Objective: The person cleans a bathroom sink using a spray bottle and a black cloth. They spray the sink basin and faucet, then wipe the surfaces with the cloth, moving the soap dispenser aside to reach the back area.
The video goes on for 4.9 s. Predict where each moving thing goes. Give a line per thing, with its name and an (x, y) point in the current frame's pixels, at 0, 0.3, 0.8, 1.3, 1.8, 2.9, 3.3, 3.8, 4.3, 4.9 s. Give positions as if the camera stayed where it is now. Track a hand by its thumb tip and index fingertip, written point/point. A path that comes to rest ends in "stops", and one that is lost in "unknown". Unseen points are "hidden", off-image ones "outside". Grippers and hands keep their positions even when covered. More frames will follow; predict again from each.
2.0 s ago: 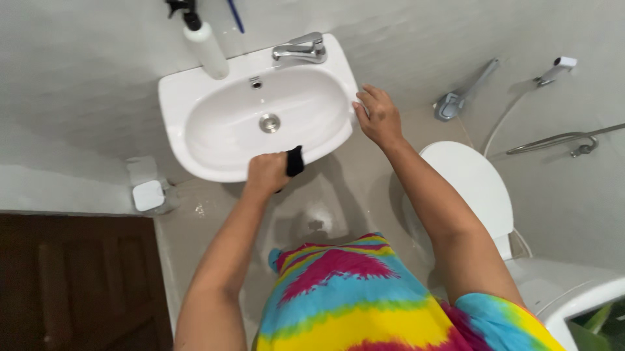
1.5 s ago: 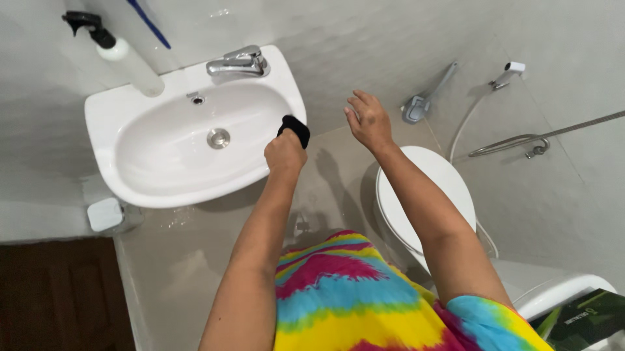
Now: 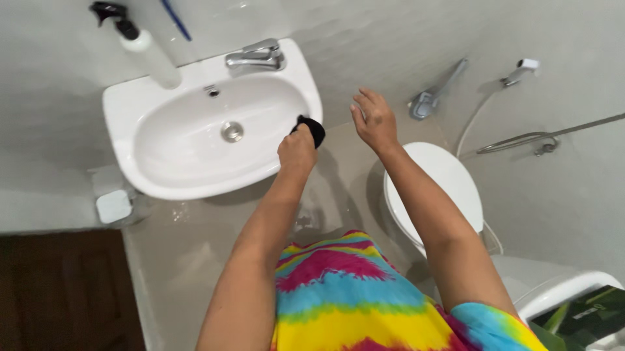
black cloth: (311, 131) (308, 125) (243, 171) (257, 172) (317, 131) (236, 171) (294, 154) (315, 149) (235, 178) (288, 143)
left hand: (307, 145)/(303, 135) (306, 142)/(301, 133) (228, 179)/(234, 172) (248, 184)/(248, 175) (320, 148)/(312, 141) (221, 180)/(225, 174) (281, 168)/(281, 164) (323, 136)/(305, 154) (243, 171)/(218, 157) (298, 142)/(276, 121)
right hand: (354, 106)/(356, 96) (359, 111)/(362, 102) (316, 109)/(318, 101) (317, 107)/(319, 99) (367, 110)/(371, 101) (306, 113)/(308, 105) (348, 116)/(351, 109) (366, 120)/(368, 113) (342, 114)/(345, 108) (367, 102)/(369, 96)

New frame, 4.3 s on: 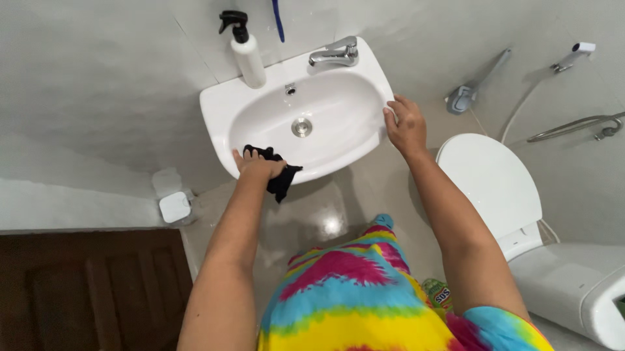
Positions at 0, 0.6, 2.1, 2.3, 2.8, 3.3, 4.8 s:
black cloth: (276, 173) (324, 141) (279, 149) (307, 151) (357, 137) (369, 111) (346, 98)
left hand: (285, 166)/(260, 153) (335, 139)/(312, 120) (293, 155)/(273, 134) (319, 155)/(300, 134) (366, 137)/(347, 114) (378, 107)/(361, 77) (314, 112)/(318, 83)
right hand: (387, 110)/(389, 104) (409, 99)/(411, 93) (399, 103)/(401, 97) (400, 108)/(402, 102) (411, 112)/(414, 106) (402, 104)/(404, 100) (346, 113)/(362, 64)

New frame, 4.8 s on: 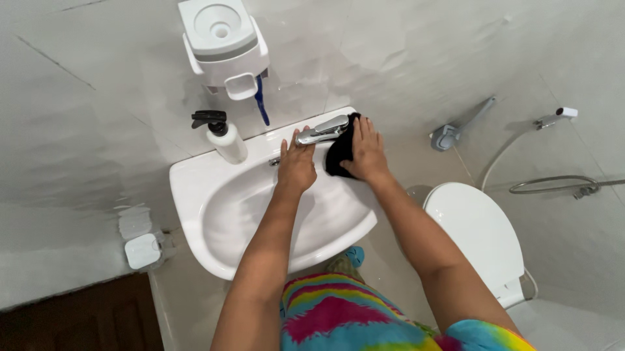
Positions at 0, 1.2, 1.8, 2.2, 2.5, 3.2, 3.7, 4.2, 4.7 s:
black cloth: (341, 149) (362, 142) (356, 140) (347, 122) (346, 160) (309, 195) (323, 189) (287, 151) (281, 144)
left hand: (307, 162)/(311, 132) (305, 167)/(315, 134) (302, 166)/(313, 132) (301, 164)/(310, 129) (294, 166)/(300, 130) (274, 211)/(274, 178) (252, 196)/(242, 159) (236, 183)/(228, 155) (236, 177)/(230, 155)
right hand: (340, 164)/(358, 116) (364, 135)/(373, 144) (361, 131)/(370, 131) (348, 119)/(359, 117) (349, 158)/(366, 144) (297, 212)/(310, 188) (327, 183)/(330, 177) (289, 155)/(280, 132) (284, 155)/(276, 130)

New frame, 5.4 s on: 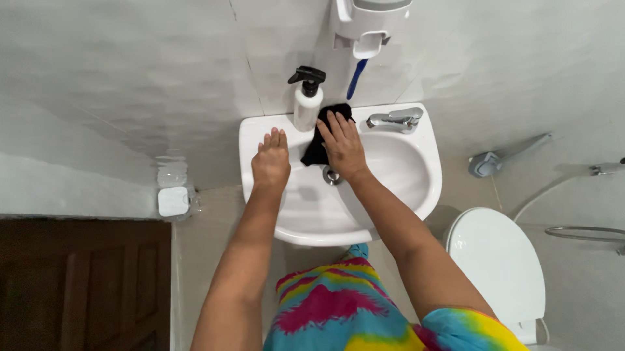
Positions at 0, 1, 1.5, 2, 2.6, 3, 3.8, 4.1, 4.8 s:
black cloth: (321, 137) (347, 141) (266, 165) (352, 137) (274, 155) (348, 134) (354, 139) (352, 133) (278, 151)
white spray bottle with black trigger: (308, 102) (278, 120) (212, 148) (234, 157) (228, 151) (280, 121) (308, 110) stops
left hand: (277, 155)/(279, 133) (300, 128)/(272, 116) (248, 144)/(216, 144) (266, 154)/(237, 148) (258, 144)/(229, 143) (300, 126)/(275, 119) (317, 128)/(279, 107) (278, 139)/(259, 122) (218, 171)/(205, 158)
right hand: (325, 145)/(320, 121) (345, 152)/(353, 121) (263, 163)/(257, 136) (350, 149)/(351, 122) (272, 165)/(266, 139) (346, 146)/(352, 119) (348, 151)/(365, 126) (344, 139)/(360, 113) (288, 148)/(285, 130)

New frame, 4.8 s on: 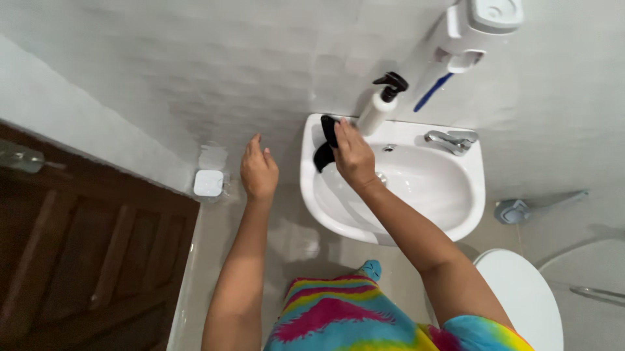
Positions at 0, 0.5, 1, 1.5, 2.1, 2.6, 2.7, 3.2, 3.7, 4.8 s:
black cloth: (327, 143) (315, 127) (312, 156) (362, 206) (333, 195) (324, 203) (337, 209) (403, 220) (447, 196) (438, 181)
left hand: (266, 150)/(257, 135) (262, 154)/(256, 139) (275, 170)/(271, 155) (309, 187)/(307, 173) (283, 202)/(280, 187) (298, 193)/(298, 179) (308, 190)/(308, 177) (359, 200)/(363, 186) (374, 187)/(380, 175) (374, 162)/(390, 141)
right hand: (336, 143)/(340, 125) (307, 146)/(307, 129) (308, 183)/(317, 145) (359, 215)/(365, 205) (332, 203)/(343, 193) (327, 212)/(333, 202) (338, 221)/(345, 209) (404, 228)/(405, 215) (435, 196)/(460, 188) (432, 187)/(455, 169)

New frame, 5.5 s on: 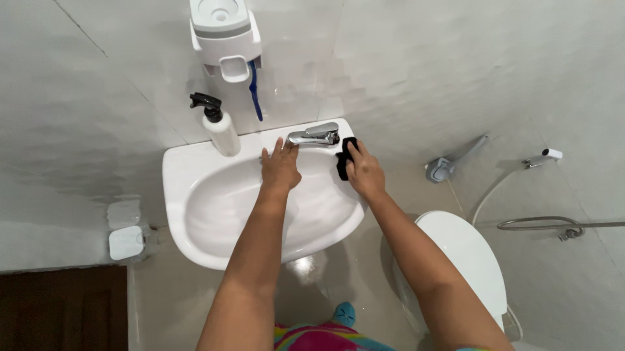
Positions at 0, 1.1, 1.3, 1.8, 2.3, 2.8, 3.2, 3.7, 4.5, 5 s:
black cloth: (346, 158) (347, 143) (350, 157) (340, 146) (343, 178) (296, 229) (288, 235) (296, 224) (301, 221) (234, 225)
left hand: (287, 169)/(295, 143) (288, 177)/(298, 153) (284, 175)/(292, 150) (286, 177)/(289, 145) (277, 176)/(284, 139) (254, 207)/(253, 173) (231, 229)/(219, 201) (213, 239)/(203, 215) (222, 233)/(216, 208) (202, 233)/(200, 205)
right hand: (349, 163)/(350, 144) (352, 140)/(355, 127) (354, 156)/(358, 142) (344, 147)/(351, 129) (346, 184)/(356, 157) (298, 223)/(309, 222) (297, 247)/(289, 221) (302, 232)/(303, 218) (310, 229)/(310, 213) (241, 235)/(245, 220)

